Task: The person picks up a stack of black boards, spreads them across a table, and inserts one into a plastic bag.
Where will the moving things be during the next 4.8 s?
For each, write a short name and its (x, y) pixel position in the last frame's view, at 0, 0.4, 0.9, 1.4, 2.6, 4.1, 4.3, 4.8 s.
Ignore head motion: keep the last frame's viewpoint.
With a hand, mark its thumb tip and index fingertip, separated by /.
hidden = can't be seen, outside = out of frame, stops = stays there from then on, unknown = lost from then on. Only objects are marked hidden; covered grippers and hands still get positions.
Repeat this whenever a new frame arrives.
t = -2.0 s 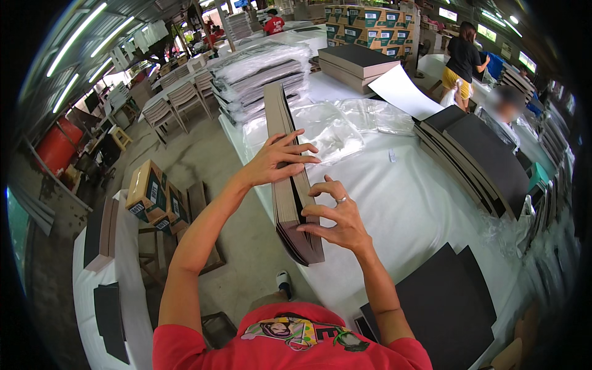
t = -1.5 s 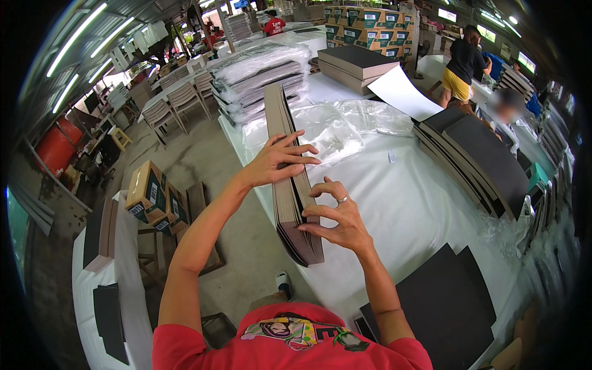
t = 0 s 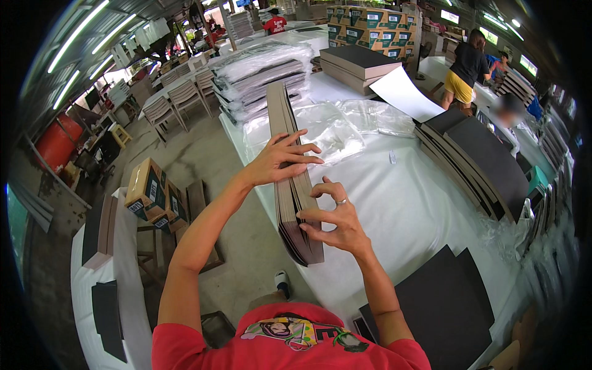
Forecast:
thick stack of black boards: (296, 194) (296, 195) (297, 195) (297, 194) (298, 194) (346, 195) (356, 197) (353, 172)
thin stack of black boards: hidden hidden hidden hidden hidden (275, 185) (281, 178) (286, 166)
left hand: (304, 171)/(318, 163) (304, 172)/(317, 163) (304, 172)/(318, 163) (304, 172)/(319, 164) (305, 172)/(320, 164) (278, 178)/(290, 125) (284, 177)/(296, 128) (273, 140)/(269, 114)
right hand: (302, 226)/(303, 215) (298, 230)/(303, 214) (300, 226)/(304, 214) (302, 225)/(304, 213) (301, 228)/(299, 213) (416, 211)/(421, 209) (421, 227)/(425, 226) (286, 250)/(310, 235)

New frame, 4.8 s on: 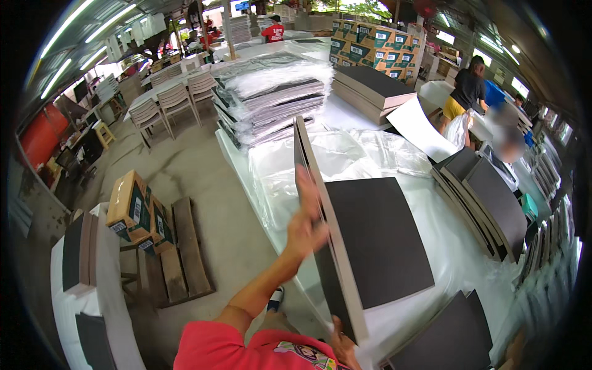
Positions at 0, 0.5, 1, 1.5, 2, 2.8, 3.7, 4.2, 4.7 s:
thin stack of black boards: (328, 236) (310, 216) (175, 265) (100, 327) (88, 358) (98, 362) (73, 355) (74, 343) (66, 333)
few loose black boards: (94, 342) (94, 342) (94, 342) (94, 342) (94, 342) (94, 342) (65, 346) (77, 346) hidden
left hand: (329, 215)/(321, 176) (301, 148)/(310, 156) (134, 235)/(154, 243) (86, 344)/(97, 341) unknown
right hand: (318, 317)/(345, 301) (300, 273)/(322, 264) (244, 250)/(261, 237) (130, 273)/(138, 266) (82, 326)/(89, 323) (89, 328)/(93, 321) (57, 329)/(54, 321) (70, 314)/(66, 304) (61, 308)/(68, 302)

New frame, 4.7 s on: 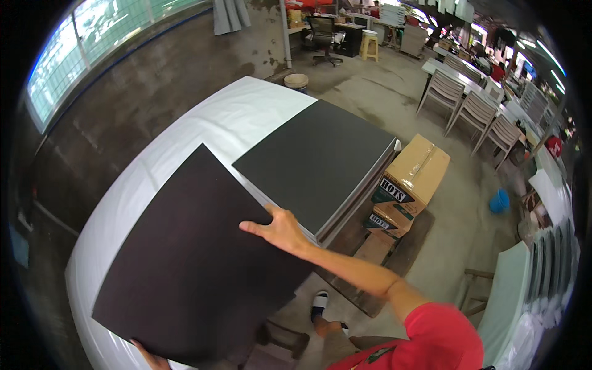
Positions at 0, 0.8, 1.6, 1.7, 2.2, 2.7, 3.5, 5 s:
thin stack of black boards: (199, 268) (317, 155) (359, 152) (359, 152) hidden hidden hidden hidden
left hand: (143, 345)/(134, 330) (259, 193)/(262, 200) (263, 167)/(254, 164) (312, 153)/(297, 142) (495, 334)/(501, 321) outside outside unknown
right hand: (243, 227)/(263, 214) (345, 122)/(352, 117) (410, 187)/(422, 179) (420, 267)/(430, 263) outside unknown

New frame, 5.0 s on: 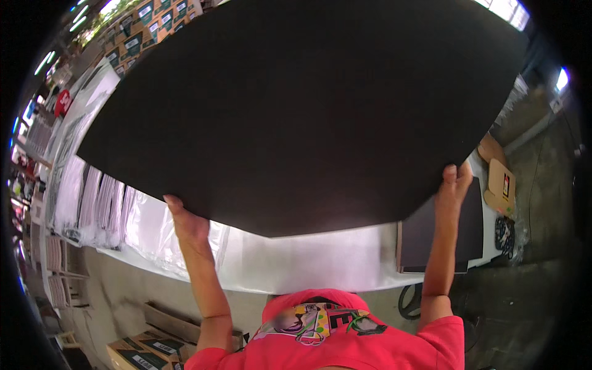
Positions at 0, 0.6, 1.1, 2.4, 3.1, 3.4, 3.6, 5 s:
thick stack of black boards: (301, 116) (315, 146) (309, 149) (378, 146) (337, 129) (308, 122) (269, 124) (294, 123)
left hand: (163, 196)/(179, 166) (201, 193)/(206, 160) (190, 198)/(195, 172) (416, 147)/(378, 90) (263, 142)/(247, 96) (198, 189)/(208, 158) (206, 207)/(211, 181) (179, 163)/(166, 123)
right hand: (439, 162)/(440, 144) (408, 176)/(410, 157) (400, 177)/(402, 168) (438, 199)/(425, 172) (469, 169)/(455, 148) (471, 121)/(458, 79) (359, 134)/(385, 87) (432, 158)/(424, 141)

